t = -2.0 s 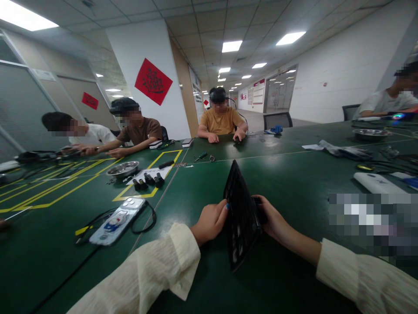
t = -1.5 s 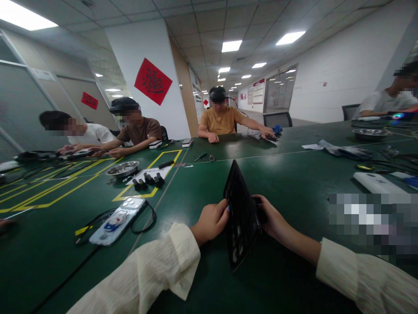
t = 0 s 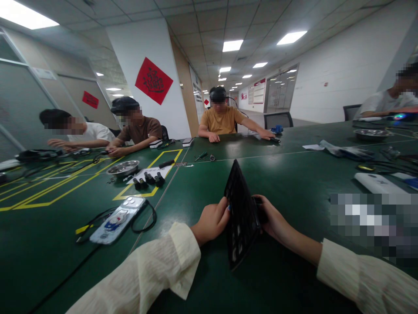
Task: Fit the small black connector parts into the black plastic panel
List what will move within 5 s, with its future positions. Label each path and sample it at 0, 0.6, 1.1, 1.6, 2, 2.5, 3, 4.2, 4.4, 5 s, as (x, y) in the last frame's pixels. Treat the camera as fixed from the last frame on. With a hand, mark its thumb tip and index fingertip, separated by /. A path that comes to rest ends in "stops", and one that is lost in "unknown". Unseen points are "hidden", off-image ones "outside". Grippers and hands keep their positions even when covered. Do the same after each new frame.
left hand: (229, 209)/(230, 209) (229, 210)/(229, 210) (230, 209)/(229, 210) (229, 205)/(227, 216) (227, 203)/(225, 216) (229, 207)/(227, 215) stops

